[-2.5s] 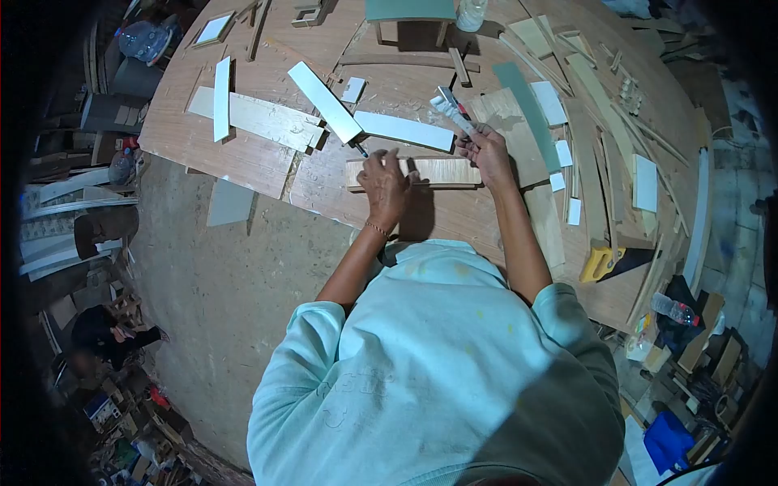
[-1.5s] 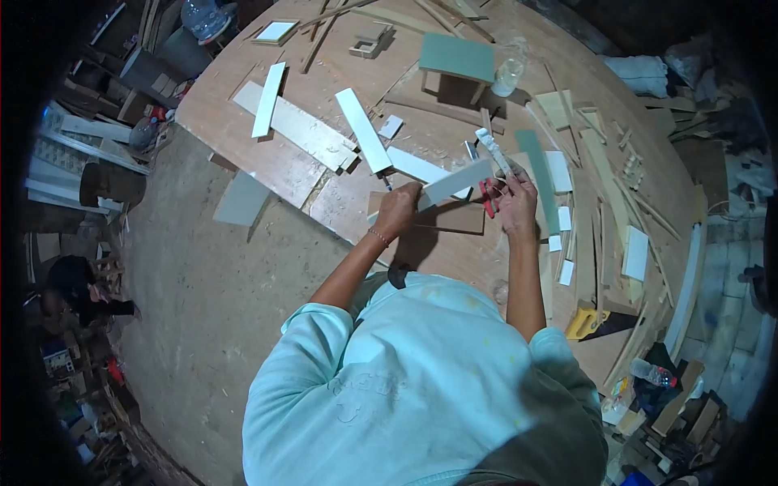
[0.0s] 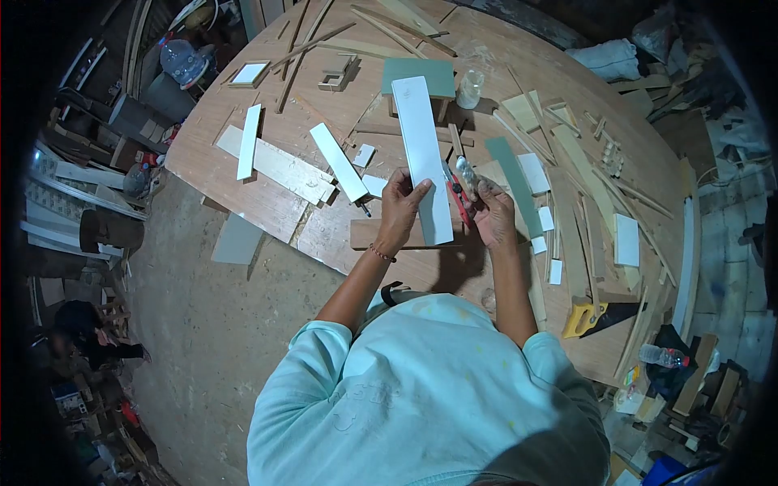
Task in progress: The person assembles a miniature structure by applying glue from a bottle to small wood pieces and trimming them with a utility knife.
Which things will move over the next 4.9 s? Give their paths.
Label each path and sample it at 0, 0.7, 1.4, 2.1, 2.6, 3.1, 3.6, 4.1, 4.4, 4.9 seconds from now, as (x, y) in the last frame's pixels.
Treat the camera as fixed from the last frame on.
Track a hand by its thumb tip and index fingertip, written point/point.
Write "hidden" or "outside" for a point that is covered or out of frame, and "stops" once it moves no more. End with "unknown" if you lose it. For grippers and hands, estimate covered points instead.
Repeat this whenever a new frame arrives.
white-painted wood strip: (423, 159) (419, 160) (407, 153) (412, 158) (415, 163) (415, 164) (429, 166) (430, 167) (428, 168) (429, 174)
paintbrush with white-coated head: (469, 177) (457, 181) (447, 201) (452, 196) (449, 197) (447, 197) (451, 188) (459, 186) (447, 198) (453, 184)
left hand: (430, 179)/(424, 176) (411, 162)/(415, 164) (396, 147)/(408, 154) (401, 152)/(412, 161) (403, 158)/(417, 164) (404, 159)/(420, 164) (420, 163)/(435, 172) (422, 164)/(433, 172) (417, 163)/(424, 172) (422, 177)/(432, 179)
right hand: (483, 183)/(477, 180) (472, 187)/(466, 183) (466, 199)/(460, 196) (468, 196)/(463, 192) (464, 201)/(465, 195) (461, 201)/(462, 195) (463, 194)/(465, 190) (472, 193)/(475, 189) (462, 202)/(465, 198) (468, 190)/(469, 189)

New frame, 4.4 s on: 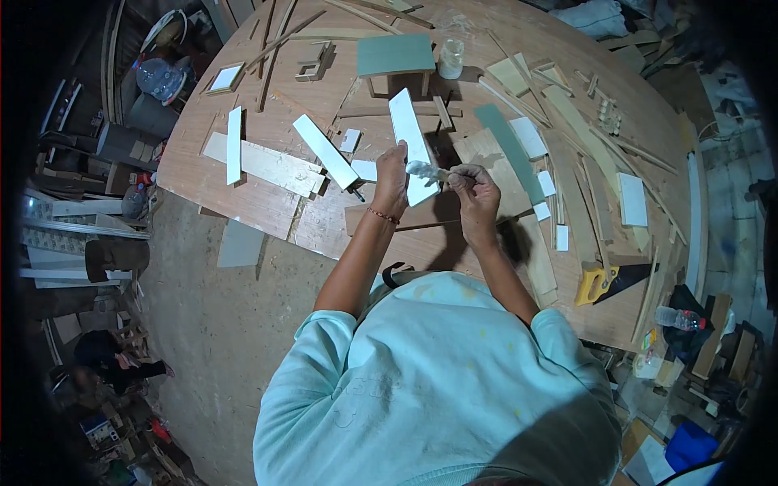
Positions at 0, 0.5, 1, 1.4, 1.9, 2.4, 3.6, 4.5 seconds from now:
white-painted wood strip: (413, 145) (415, 151) (425, 152) (425, 153) (426, 148) (421, 147) (423, 162) (421, 165)
paintbrush with white-coated head: (434, 174) (439, 158) (434, 159) (438, 156) stops
left hand: (401, 141)/(410, 150) (408, 155)/(419, 156) (418, 156)/(429, 163) (423, 156)/(433, 160) (425, 154)/(428, 165) (419, 148)/(427, 160) (422, 148)/(428, 161) (418, 145)/(422, 167)
right hand: (451, 176)/(454, 172) (456, 163)/(457, 162) (450, 164)/(450, 164) (458, 161)/(459, 158) (457, 157)/(458, 157) (463, 168)/(463, 166) stops

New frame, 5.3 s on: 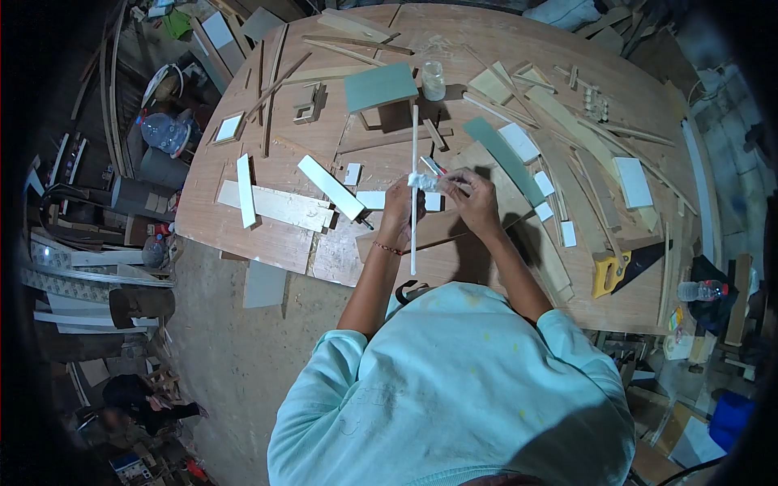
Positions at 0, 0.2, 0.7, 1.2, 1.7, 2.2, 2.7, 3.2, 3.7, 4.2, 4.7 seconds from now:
white-painted wood strip: (415, 191) (422, 193) (414, 197) (384, 193) (335, 184) (329, 179) (339, 170) (333, 178) (339, 176) (334, 174) (337, 184)
paintbrush with white-coated head: (435, 183) (453, 155) (424, 180) (392, 184) (341, 168) (341, 145) (368, 116) (361, 110) (362, 124) (376, 113) (366, 112)
left hand: (411, 173)/(421, 183) (421, 176)/(433, 186) (410, 179)/(415, 187) (378, 180)/(383, 185) (325, 162)/(335, 170) (317, 148)/(336, 160) (334, 136)/(351, 146) (333, 130)/(347, 149) (339, 128)/(353, 149) (343, 131)/(354, 149) (349, 138)/(361, 157)
right hand: (442, 183)/(447, 178) (463, 156)/(467, 154) (431, 182)/(436, 178) (398, 184)/(406, 179) (345, 167)/(353, 165) (342, 146)/(351, 146) (368, 119)/(377, 121) (363, 110)/(371, 113) (362, 125)/(372, 127) (384, 126)/(387, 117) (371, 121)/(376, 113)

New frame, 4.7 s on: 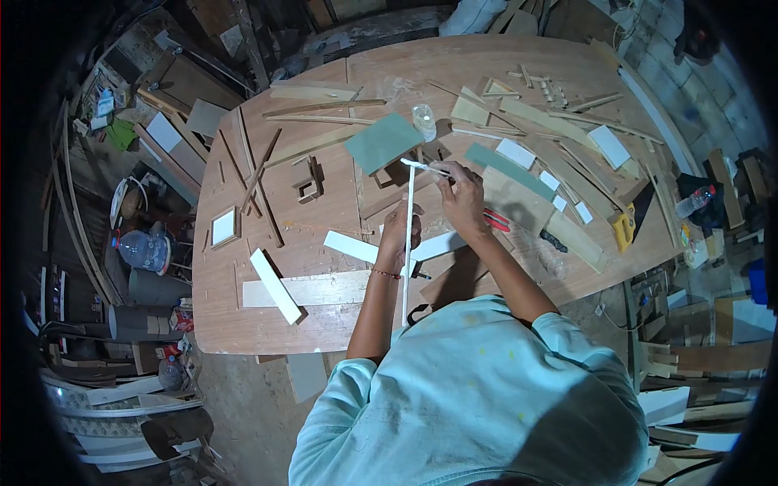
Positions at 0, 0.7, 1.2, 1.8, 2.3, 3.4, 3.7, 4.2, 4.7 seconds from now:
paintbrush with white-coated head: (428, 169) (432, 173) (433, 179) (439, 168) (435, 173) (429, 184) (439, 164) (425, 188) (440, 165)
right hand: (437, 176)/(437, 167) (442, 182)/(444, 170) (446, 188)/(443, 177) (449, 175)/(448, 167) (444, 178)/(442, 172) (440, 186)/(438, 182) (450, 167)/(449, 163) (436, 192)/(436, 188) (449, 171)/(451, 167)

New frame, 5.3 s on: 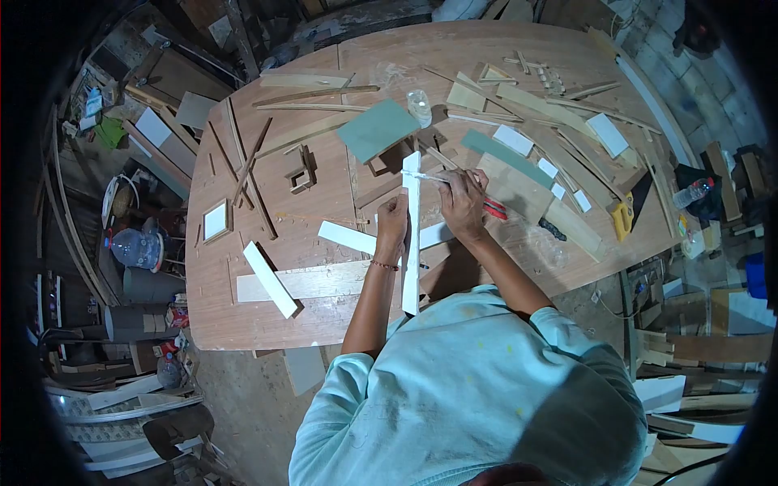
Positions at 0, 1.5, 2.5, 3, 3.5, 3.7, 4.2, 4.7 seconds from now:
white-painted wood strip: (412, 232) (410, 227) (404, 210) (407, 217) (401, 211) stops
paintbrush with white-coated head: (429, 177) (422, 198) (419, 202) (431, 168) (426, 200) (426, 213) (425, 174) (425, 183)
left hand: (404, 189)/(411, 212) (402, 188)/(409, 201) (392, 170)/(403, 182) (395, 177)/(403, 184) (390, 173)/(398, 182) (387, 171)/(395, 183) (390, 172)/(398, 181) (387, 172)/(390, 186)
right hand: (439, 182)/(442, 176) (425, 194)/(428, 192) (425, 200)/(428, 198) (437, 171)/(439, 168) (432, 196)/(433, 191) (428, 211)/(430, 207) (432, 174)/(436, 169) (434, 181)/(435, 174)

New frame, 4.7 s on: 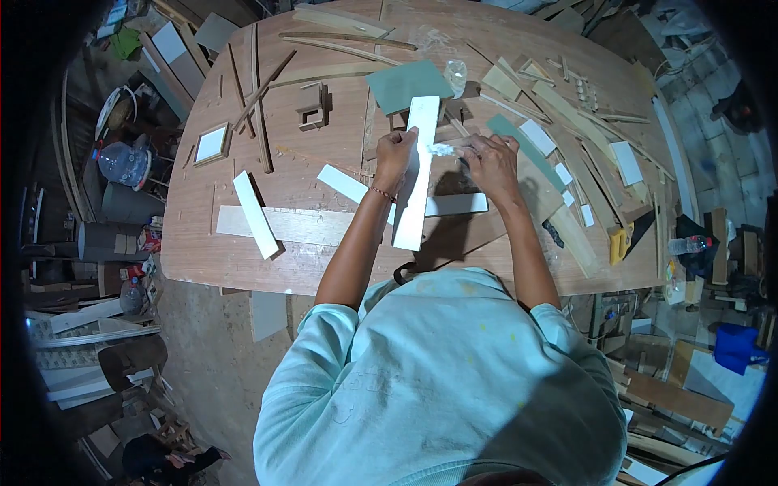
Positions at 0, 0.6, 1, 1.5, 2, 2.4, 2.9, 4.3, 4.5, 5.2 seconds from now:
white-painted wood strip: (417, 173) (417, 172) (417, 170) (419, 168) (416, 169) (420, 170) (422, 172) (421, 165) (423, 159) (424, 149)
paintbrush with white-coated head: (455, 151) (442, 156) (437, 184) (437, 161) (448, 173) (443, 166) (445, 167) (445, 184) (447, 205) (459, 188)
left hand: (415, 129)/(414, 144) (412, 129)/(421, 145) (409, 126)/(416, 144) (413, 126)/(421, 138) (410, 125)/(421, 141) (415, 125)/(424, 141) (416, 126)/(425, 141) (416, 122)/(420, 135) (420, 117)/(421, 132) (415, 110)/(421, 125)
right hand: (465, 151)/(467, 144) (452, 157)/(453, 157) (444, 184)/(444, 182) (442, 163)/(445, 161) (454, 174)/(458, 172) (450, 167)/(455, 165) (452, 170)/(456, 168) (451, 185)/(454, 181) (455, 199)/(457, 195) (463, 185)/(465, 183)

